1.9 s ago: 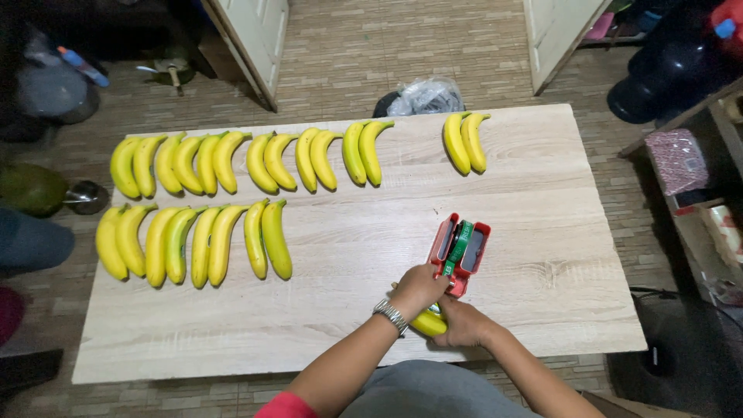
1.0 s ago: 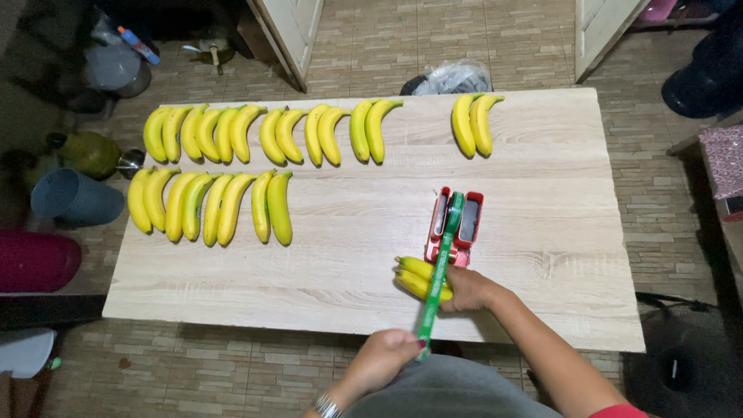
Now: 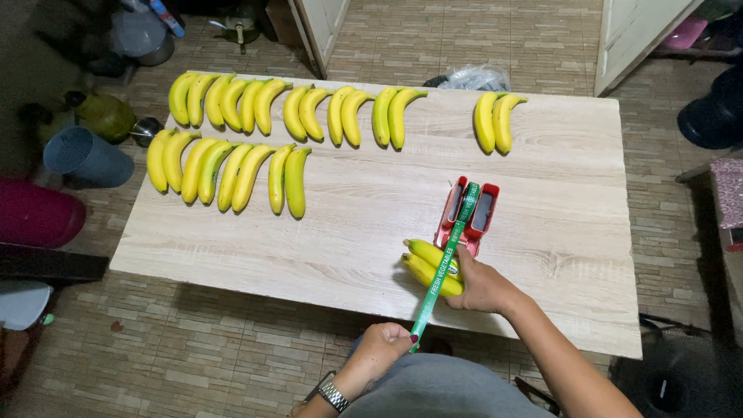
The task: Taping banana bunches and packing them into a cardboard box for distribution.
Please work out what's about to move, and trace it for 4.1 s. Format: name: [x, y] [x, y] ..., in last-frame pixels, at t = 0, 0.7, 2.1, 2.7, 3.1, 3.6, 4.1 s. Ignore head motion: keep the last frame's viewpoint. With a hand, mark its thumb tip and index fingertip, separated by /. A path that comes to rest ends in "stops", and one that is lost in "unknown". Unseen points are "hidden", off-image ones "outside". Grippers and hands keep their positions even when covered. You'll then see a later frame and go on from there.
pair of yellow bananas: [433, 268] [434, 268] [445, 274] [438, 282] [436, 282] [437, 301] [434, 312]
left hand: [413, 341]/[415, 347] [408, 338]/[408, 345] [448, 261]/[460, 279] [457, 258]/[453, 259] [458, 257]/[451, 259] [456, 274]/[455, 277] [445, 286]/[452, 284]
right hand: [447, 303]/[450, 249] [447, 304]/[451, 258] [461, 311]/[455, 264] [457, 318]/[451, 272] [453, 315]/[450, 272] [457, 331]/[451, 289] [465, 316]/[458, 284]

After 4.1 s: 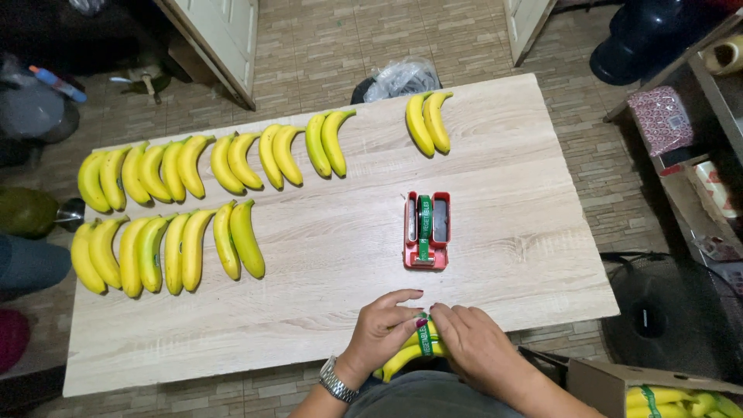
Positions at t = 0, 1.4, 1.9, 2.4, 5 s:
pair of yellow bananas: [416, 346] [437, 279] [498, 335] outside outside
right hand: [448, 337]/[432, 308] [440, 304]/[441, 277] [500, 358]/[519, 327] outside outside

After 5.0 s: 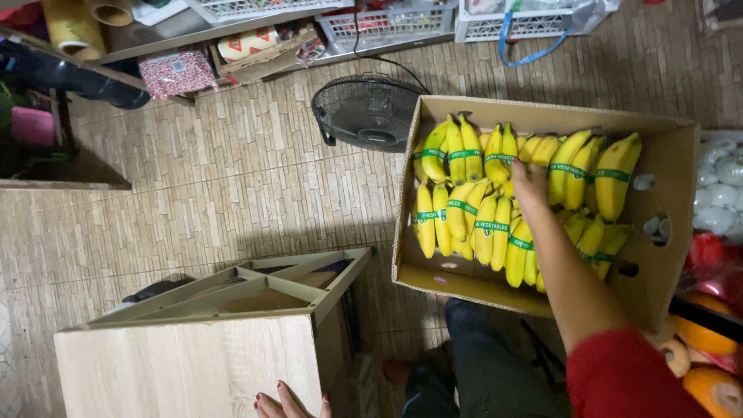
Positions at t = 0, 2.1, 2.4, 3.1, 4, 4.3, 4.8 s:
left hand: [324, 394]/[281, 383] outside outside outside outside outside outside

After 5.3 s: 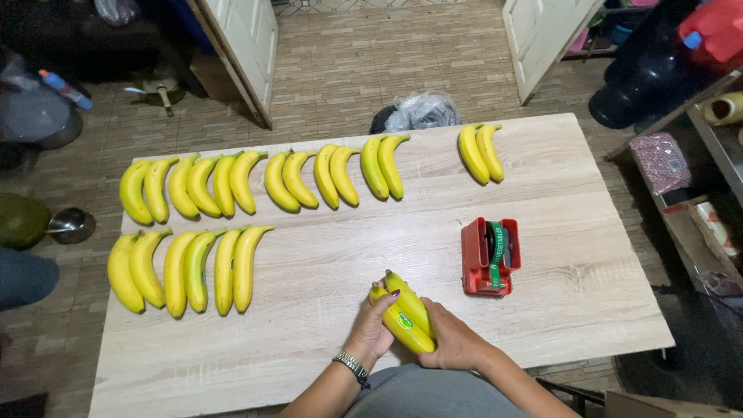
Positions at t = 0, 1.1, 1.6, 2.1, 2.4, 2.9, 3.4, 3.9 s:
pair of yellow-green bananas: [404, 313] [481, 326] [483, 320] [472, 319] [475, 311] [488, 310] [502, 305] [518, 314]
left hand: [402, 294]/[395, 285] [486, 276]/[491, 284] [494, 279]/[492, 281] [520, 385]/[523, 397] [531, 382]/[534, 396] [543, 386]/[546, 395] [503, 368]/[510, 378] [488, 309]/[491, 309]
right hand: [418, 360]/[409, 309] [511, 353]/[491, 301] [507, 344]/[488, 296] [505, 346]/[483, 299] [511, 340]/[492, 299] [525, 337]/[494, 286] [540, 338]/[503, 299] [556, 343]/[514, 302]

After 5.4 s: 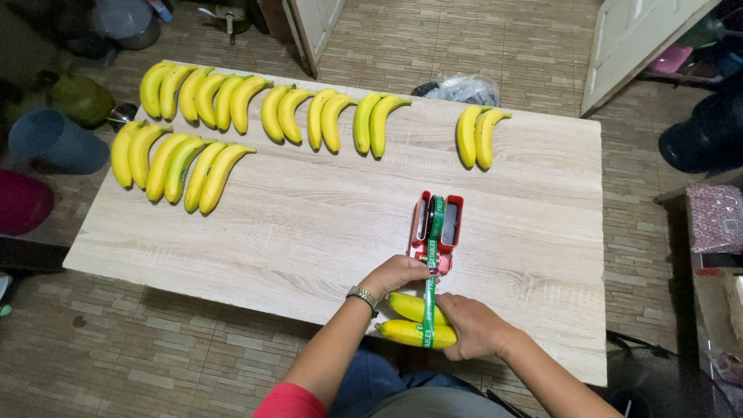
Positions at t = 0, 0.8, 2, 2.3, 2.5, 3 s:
pair of yellow-green bananas: [418, 322] [417, 318] [370, 323] [351, 316] [345, 305] [336, 295]
left hand: [436, 275]/[438, 277] [435, 272]/[430, 281] [380, 288]/[387, 283] [369, 257]/[360, 269] [365, 247]/[366, 257] [362, 255]/[356, 261]
right hand: [446, 353]/[433, 308] [443, 348]/[436, 312] [408, 351]/[389, 294] [388, 346]/[371, 290] [377, 330]/[366, 279] [371, 325]/[353, 263]

